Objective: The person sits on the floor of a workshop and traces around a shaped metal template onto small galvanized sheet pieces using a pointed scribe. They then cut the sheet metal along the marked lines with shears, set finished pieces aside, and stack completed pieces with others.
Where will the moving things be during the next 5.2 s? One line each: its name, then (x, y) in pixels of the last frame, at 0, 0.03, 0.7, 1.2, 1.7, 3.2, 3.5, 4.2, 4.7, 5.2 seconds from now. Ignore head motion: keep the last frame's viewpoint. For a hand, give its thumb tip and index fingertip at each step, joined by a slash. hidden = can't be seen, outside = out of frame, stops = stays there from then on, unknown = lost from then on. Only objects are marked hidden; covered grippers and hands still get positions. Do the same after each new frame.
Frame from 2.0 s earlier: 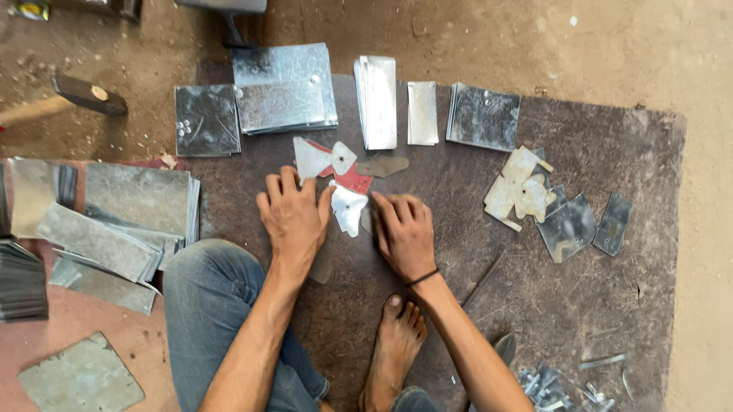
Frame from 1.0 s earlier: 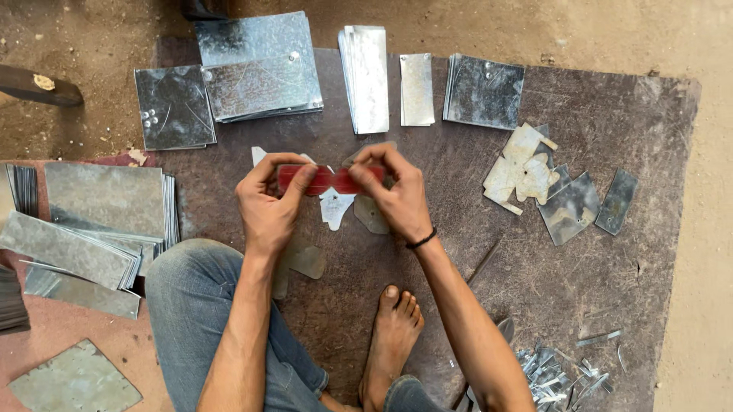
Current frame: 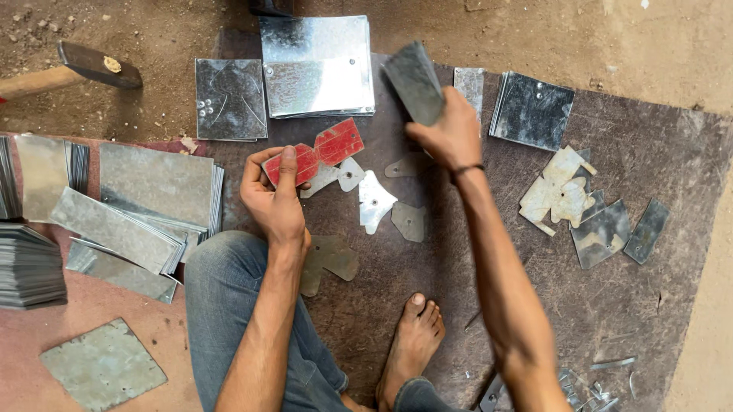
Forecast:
red notched template: (314, 153) (312, 153) (334, 162) (428, 255) (430, 304) (428, 306) (412, 297) (398, 294) (396, 289) (396, 287)
pointed metal scribe: (474, 317) (474, 317) (474, 317) (474, 317) (474, 317) (474, 317) (474, 317) (459, 312) (456, 308) (454, 304)
stack of narrow galvanized blanks: (417, 87) (426, 95) (501, 186) (505, 203) stops
narrow galvanized sheet blank: hidden hidden hidden (475, 272) (452, 325) (450, 327) (432, 315) (415, 303) (410, 288) (407, 277)
left hand: (287, 151)/(285, 152) (286, 152)/(283, 153) (316, 162)/(309, 158) (404, 242)/(402, 229) (398, 300)/(408, 278) (397, 300)/(404, 279) (384, 292)/(391, 273) (389, 285)/(369, 275) (390, 282)/(371, 268) (388, 278)/(371, 270)
right hand: (415, 130)/(442, 110) (426, 139)/(449, 116) (498, 222)/(530, 203) (501, 273)/(513, 246) (462, 316)/(461, 289) (455, 326)/(461, 295) (456, 320)/(477, 289) (419, 301)/(436, 309) (412, 289)/(429, 298) (411, 293)/(431, 298)

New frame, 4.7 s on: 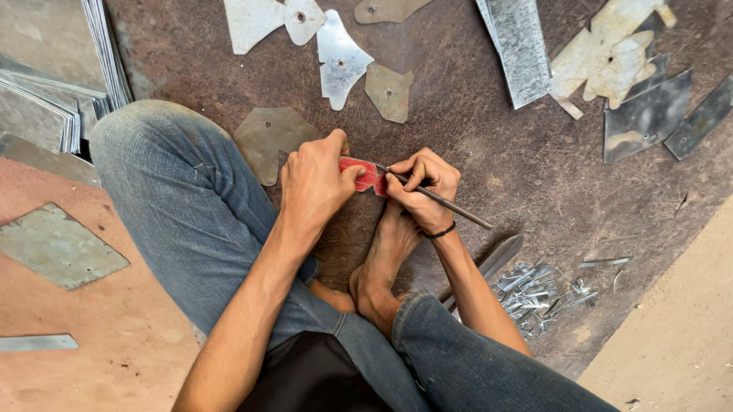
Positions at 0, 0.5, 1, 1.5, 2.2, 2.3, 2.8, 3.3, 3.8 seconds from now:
red notched template: (369, 176) (369, 175) (371, 178) (375, 181) (376, 181) (376, 182) (348, 84) (335, 9) (387, 77)
pointed metal scribe: (440, 200) (430, 183) (433, 225) (404, 240) (393, 249) (397, 255) (503, 195) (526, 200) (526, 200)
narrow galvanized sheet blank: (372, 174) (375, 176) (378, 175) (378, 175) (377, 178) (378, 176) (348, 92) (341, 59) (341, 59)
narrow galvanized sheet blank: hidden hidden hidden hidden hidden hidden hidden (526, 34) (494, 80)
left hand: (362, 168)/(340, 150) (360, 163)/(339, 152) (354, 178)/(340, 150) (343, 177)/(341, 155) (340, 177)/(340, 157) (347, 180)/(339, 156) (366, 119)/(346, 78) (370, 92)/(364, 74) (369, 63)/(363, 54)
right hand: (390, 176)/(409, 188) (388, 181)/(411, 188) (391, 192)/(410, 201) (369, 209)/(387, 222) (375, 210)/(388, 217) (375, 212)/(389, 222) (490, 208)/(515, 208) (524, 102)/(577, 80) (536, 137)/(537, 132)

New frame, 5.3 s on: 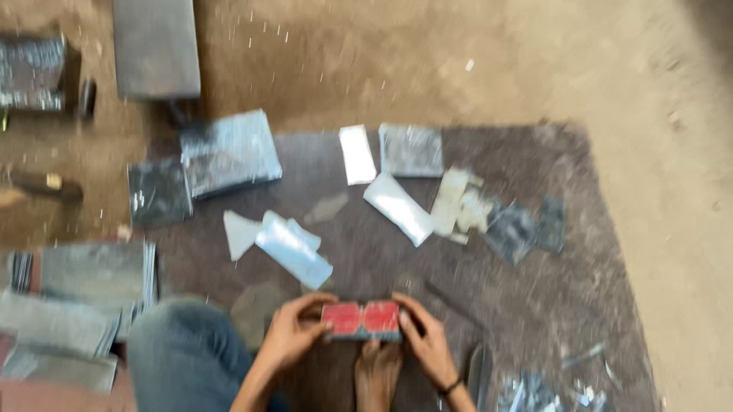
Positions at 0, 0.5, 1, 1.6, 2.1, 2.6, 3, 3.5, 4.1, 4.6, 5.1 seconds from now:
red notched template: (361, 318) (364, 329) (365, 330) (345, 333) (341, 330) (335, 325) (333, 321) (333, 322) (339, 329) stops
pointed metal scribe: (454, 304) (454, 304) (454, 304) (454, 304) (396, 329) (392, 325) (386, 324) (384, 319) (361, 369) (363, 364) (363, 362)
narrow galvanized sheet blank: (361, 323) (364, 328) (365, 329) (346, 331) (341, 327) (336, 321) (333, 317) (333, 318) (339, 327) stops
left hand: (331, 320)/(335, 294) (335, 326)/(340, 308) (332, 327)/(339, 311) (317, 325)/(323, 309) (328, 320)/(318, 309) (327, 317)/(313, 310) (325, 315)/(312, 308) (326, 317)/(312, 310) (317, 333)/(315, 311) stops
right hand: (399, 316)/(397, 297) (394, 349)/(395, 312) (396, 348)/(398, 314) (444, 328)/(467, 309) (372, 326)/(380, 324) (349, 322)/(357, 323) (346, 321)/(354, 321) (349, 330)/(356, 325) (339, 359)/(346, 356) (334, 354)/(342, 354) (341, 354)/(350, 353)

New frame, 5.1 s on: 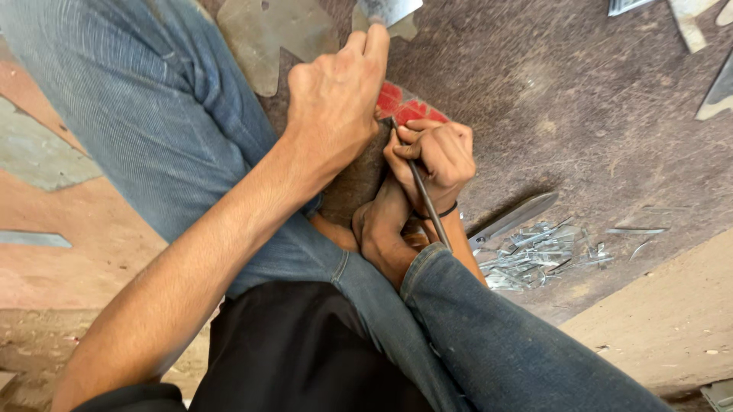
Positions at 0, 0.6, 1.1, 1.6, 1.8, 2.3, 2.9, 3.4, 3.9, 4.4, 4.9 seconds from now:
red notched template: (401, 105) (376, 55) outside outside outside outside (428, 92) (440, 119) (441, 123) (440, 125) (406, 115)
pointed metal scribe: (421, 189) (564, 145) (578, 145) stops
narrow galvanized sheet blank: (402, 103) (376, 54) outside stops
narrow galvanized sheet blank: hidden hidden hidden outside outside outside (431, 94) (441, 120) (440, 120) (439, 123) (407, 113)
left hand: (363, 100)/(369, 53) (351, 28)/outside outside outside outside outside (388, 53)/(398, 12) (390, 105)/(410, 70) (394, 111)/(414, 77) (396, 110)/(414, 79) (369, 96)/(387, 67)
right hand: (387, 144)/(403, 151) (528, 133)/(567, 125) (608, 11)/outside (680, 12)/(726, 6) (665, 10)/outside (702, 35)/outside (513, 132)/(524, 100) (468, 166)/(502, 118) (462, 164)/(494, 115) (466, 164)/(494, 120) (529, 150)/(554, 155)

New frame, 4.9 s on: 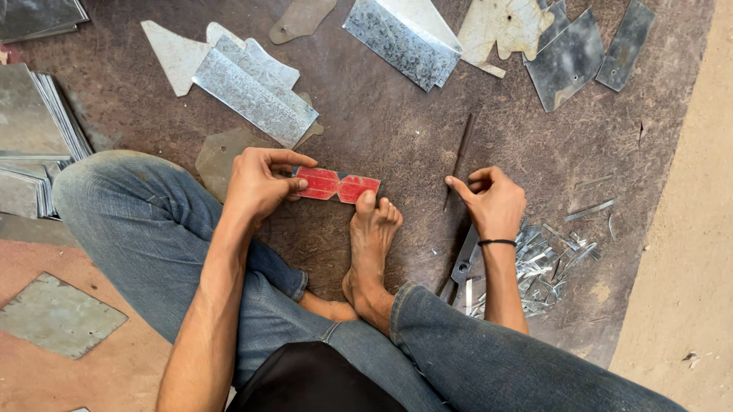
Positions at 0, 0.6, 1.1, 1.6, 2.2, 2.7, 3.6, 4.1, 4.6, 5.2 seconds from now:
red notched template: (338, 187) (332, 182) (329, 179) (325, 177) (334, 182) (336, 181) (287, 144) (251, 110) (342, 145) (354, 179)
pointed metal scribe: (459, 158) (397, 182) (392, 178) (388, 187) (372, 228) (374, 225) (473, 149) (465, 142) stops
narrow galvanized sheet blank: (338, 185) (336, 183) (335, 183) (334, 182) (346, 180) (347, 181) (304, 141) (250, 82) (243, 105) (243, 105)
narrow galvanized sheet blank: (395, 44) (395, 44) (395, 44) (395, 44) (395, 44) (395, 44) (395, 44) (390, 43) (358, 150) (349, 177)
left hand: (305, 183)/(311, 161) (320, 173)/(296, 163) (318, 172)/(293, 163) (315, 170)/(293, 160) (306, 173)/(301, 157) (308, 179)/(300, 155) (268, 135)/(249, 113) (210, 112)/(196, 94) (304, 137)/(299, 118) (319, 172)/(319, 147)
right hand: (447, 181)/(469, 177) (354, 178)/(374, 185) (349, 175)/(371, 182) (347, 183)/(366, 187) (339, 212)/(356, 222) (339, 211)/(356, 220) (454, 160)/(485, 142) (414, 94)/(445, 61) (412, 159)/(414, 140) (399, 174)/(390, 157)

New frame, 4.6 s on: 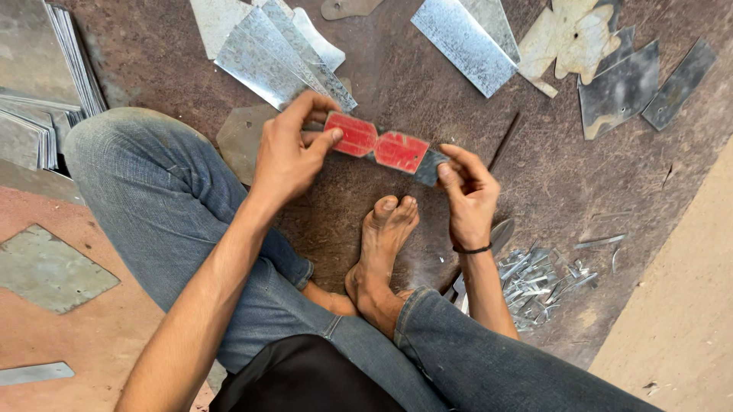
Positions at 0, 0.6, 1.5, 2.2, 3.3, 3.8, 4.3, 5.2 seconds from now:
red notched template: (376, 143) (380, 179) (381, 186) (380, 187) hidden (448, 210) (399, 159) (359, 154)
pointed metal scribe: (502, 147) (502, 147) (502, 147) (502, 147) (502, 147) (502, 147) (466, 157) (397, 178)
narrow galvanized sheet blank: (395, 154) (382, 183) (389, 188) (388, 188) hidden (476, 232) (421, 170) (362, 148)
left hand: (337, 128)/(334, 106) (346, 168)/(350, 141) (342, 183)/(354, 159) (344, 186)/(352, 161) unknown
right hand: (442, 167)/(447, 148) (427, 181)/(419, 161) (415, 209)/(419, 172) (414, 210)/(419, 171) unknown

